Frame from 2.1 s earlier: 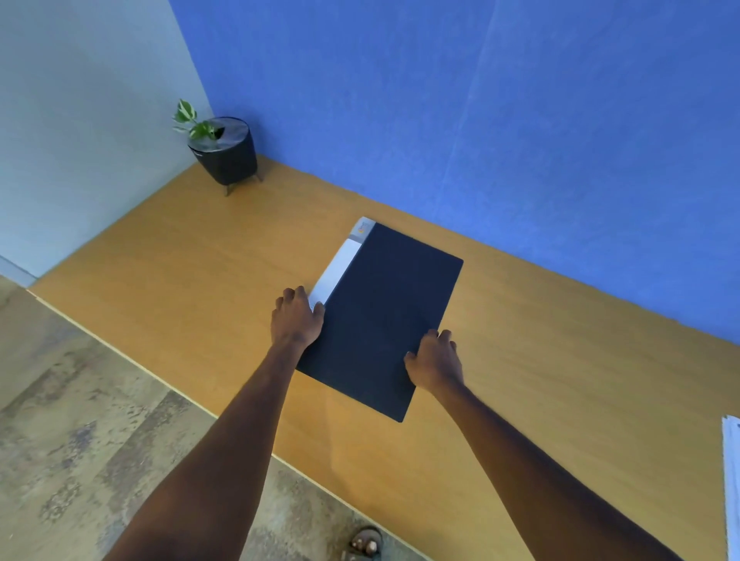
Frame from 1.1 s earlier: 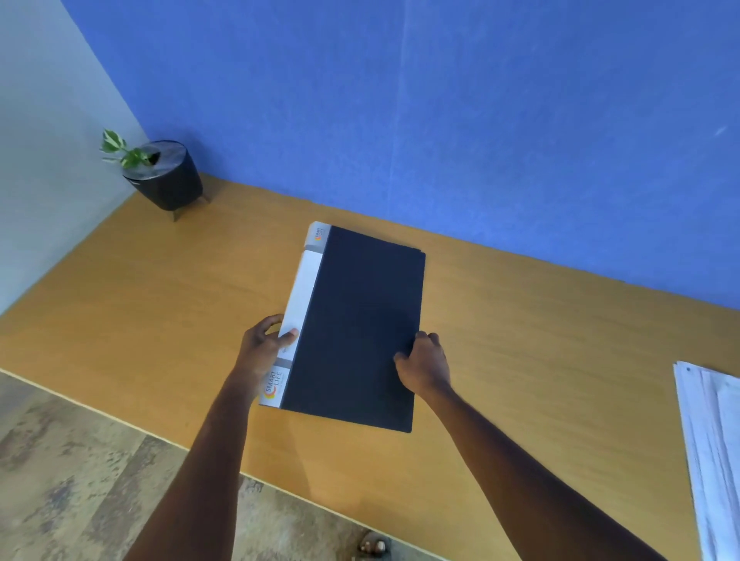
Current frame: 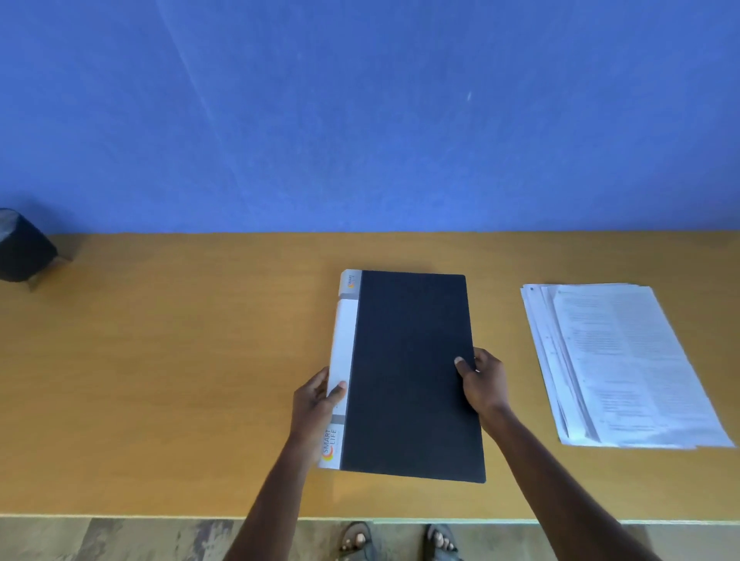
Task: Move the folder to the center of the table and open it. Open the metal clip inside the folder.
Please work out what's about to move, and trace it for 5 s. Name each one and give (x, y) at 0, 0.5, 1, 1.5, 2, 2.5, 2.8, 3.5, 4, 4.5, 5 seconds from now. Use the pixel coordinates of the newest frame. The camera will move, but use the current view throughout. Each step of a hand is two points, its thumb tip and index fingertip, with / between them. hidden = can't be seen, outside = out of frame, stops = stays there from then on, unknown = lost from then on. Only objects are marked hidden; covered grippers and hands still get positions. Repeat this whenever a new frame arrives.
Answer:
black folder: (405, 372) (443, 381) (443, 375) (443, 375) (441, 368) (397, 369) (368, 372) (359, 376) stops
left hand: (349, 389)/(351, 374) (384, 396)/(374, 395) (386, 393)/(373, 387) (387, 393)/(373, 386) (377, 377)/(362, 361) (311, 349)/(315, 326) (246, 364)/(245, 331) (211, 405)/(217, 391) (308, 388)/(310, 385) (373, 378)/(363, 382) (375, 384)/(358, 379)
right hand: (462, 362)/(459, 359) (494, 369)/(493, 371) (492, 366)/(503, 373) (496, 370)/(499, 372) (489, 322)/(486, 327) (318, 399)/(321, 343) (395, 405)/(394, 390) (421, 416)/(434, 403) (420, 398)/(432, 395) (406, 376)/(417, 349) (408, 375)/(419, 350)

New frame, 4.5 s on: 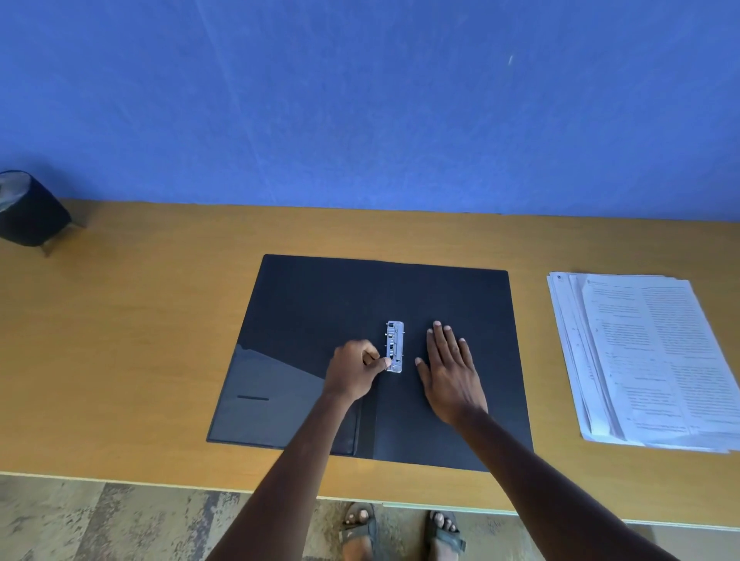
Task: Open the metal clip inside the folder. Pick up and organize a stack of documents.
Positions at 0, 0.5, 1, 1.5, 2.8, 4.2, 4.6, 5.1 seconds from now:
left hand: (388, 361)/(377, 365) (390, 368)/(372, 361) (393, 356)/(369, 361) (387, 311)/(387, 325) (363, 364)/(370, 357) (565, 368)/(555, 353) (584, 355)/(564, 344) (607, 350)/(573, 324)
right hand: (421, 361)/(434, 334) (424, 360)/(436, 335) (424, 360)/(437, 335) (424, 359)/(436, 336) (423, 361)/(435, 335) (644, 344)/(654, 329) (681, 345)/(719, 351) (666, 342)/(700, 352)

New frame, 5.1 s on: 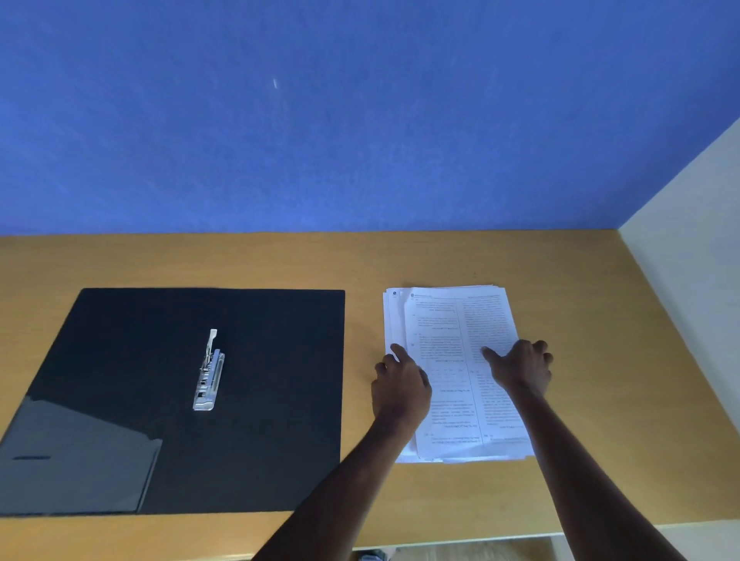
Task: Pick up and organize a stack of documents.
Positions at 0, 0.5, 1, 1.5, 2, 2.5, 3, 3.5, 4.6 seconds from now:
stack of printed documents: (456, 372) (447, 374) (450, 373) (453, 370) (475, 278) (470, 305) (470, 300) (462, 280) (461, 294)
left hand: (415, 366)/(391, 342) (418, 374)/(386, 332) (402, 381)/(390, 329) (408, 380)/(387, 341) (426, 287)/(434, 275) (428, 312)/(430, 299) (443, 305)/(437, 285) (440, 284)/(432, 267) (444, 305)/(435, 285)
right hand: (483, 351)/(515, 358) (475, 338)/(502, 347) (472, 335)/(496, 344) (483, 346)/(480, 339) (529, 284)/(515, 265) (528, 303)/(516, 283) (510, 292)/(501, 280) (506, 274)/(500, 260) (484, 328)/(487, 307)

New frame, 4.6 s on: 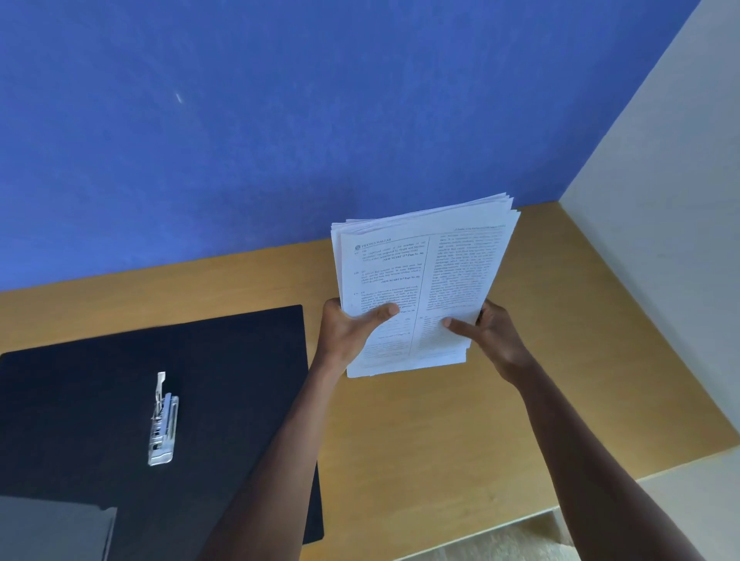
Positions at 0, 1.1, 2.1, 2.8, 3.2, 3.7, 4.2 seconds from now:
stack of printed documents: (416, 289) (418, 261) (432, 257) (418, 297) (405, 307) (401, 360) (392, 347)
left hand: (398, 304)/(387, 285) (382, 289)/(379, 269) (395, 299)/(390, 273) (394, 326)/(387, 303) (387, 322)/(379, 301) (341, 322)/(362, 326) (333, 327)/(344, 316)
right hand: (444, 319)/(444, 298) (455, 289)/(446, 278) (461, 290)/(456, 272) (446, 316)/(440, 299) (439, 312)/(431, 308) (431, 340)/(418, 338) (425, 332)/(413, 324)

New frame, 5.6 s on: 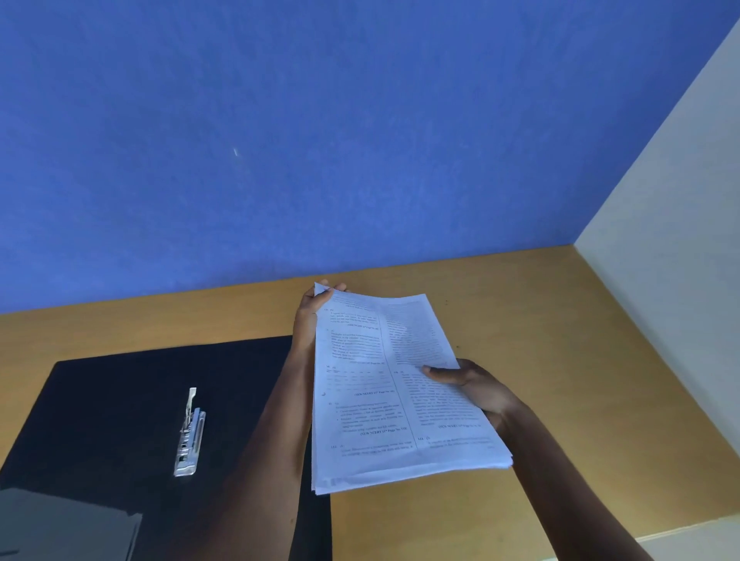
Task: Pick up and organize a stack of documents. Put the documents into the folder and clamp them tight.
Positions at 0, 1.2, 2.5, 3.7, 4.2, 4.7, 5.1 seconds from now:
stack of printed documents: (393, 387) (418, 329) (375, 348) (276, 445) (280, 437) (270, 425) (271, 424)
left hand: (337, 290)/(344, 291) (392, 352)/(381, 328) (357, 367)/(351, 345) (212, 481)/(210, 495) (184, 464)/(181, 477) (174, 396)/(182, 381) (183, 399)/(190, 390)
right hand: (422, 370)/(407, 370) (443, 339)/(438, 321) (408, 354)/(400, 347) (310, 443)/(310, 438) (309, 445)/(305, 445) (299, 431)/(295, 431) (299, 431)/(295, 429)

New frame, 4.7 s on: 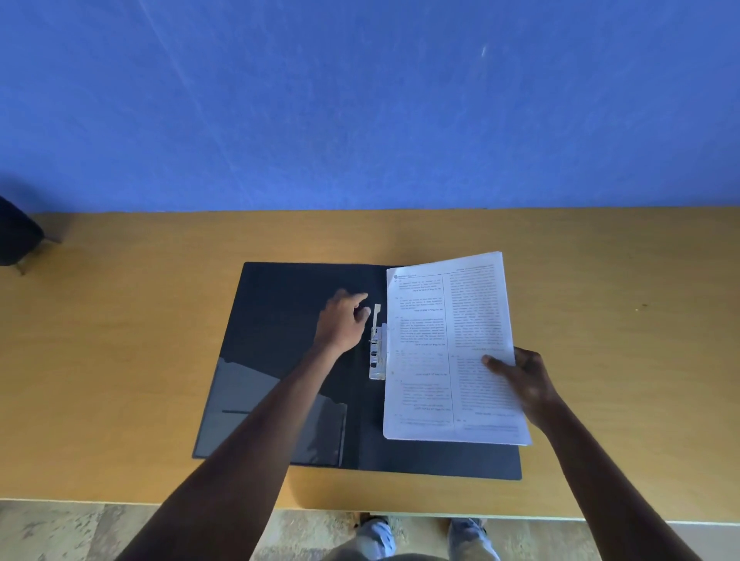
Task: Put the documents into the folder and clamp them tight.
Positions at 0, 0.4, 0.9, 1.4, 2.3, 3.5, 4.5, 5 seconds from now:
left hand: (364, 310)/(364, 297) (370, 314)/(371, 307) (376, 314)/(380, 308) (376, 313)/(379, 307) (368, 320)/(374, 316) (376, 373)/(360, 379) (377, 380)/(355, 388) (379, 381)/(356, 390)
right hand: (483, 361)/(478, 360) (483, 361)/(477, 358) (486, 365)/(479, 362) (476, 366)/(469, 361) (472, 362)/(472, 357) (474, 362)/(477, 355) (483, 355)/(505, 348) (441, 362)/(449, 357)

